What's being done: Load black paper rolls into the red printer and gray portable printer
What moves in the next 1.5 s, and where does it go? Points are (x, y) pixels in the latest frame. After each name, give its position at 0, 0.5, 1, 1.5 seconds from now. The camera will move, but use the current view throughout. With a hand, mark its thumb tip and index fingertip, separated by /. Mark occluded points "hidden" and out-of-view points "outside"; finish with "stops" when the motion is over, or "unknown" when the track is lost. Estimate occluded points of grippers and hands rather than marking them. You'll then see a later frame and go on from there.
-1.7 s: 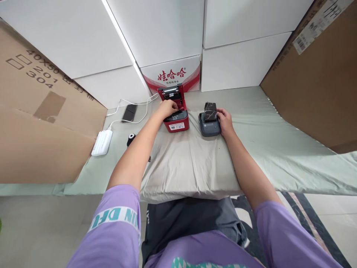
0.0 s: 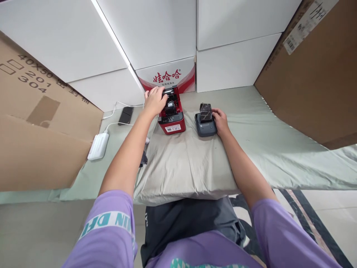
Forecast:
left hand: (165, 96)/(168, 90) (165, 108)/(172, 101) (171, 109)/(176, 103) (168, 109)/(171, 91)

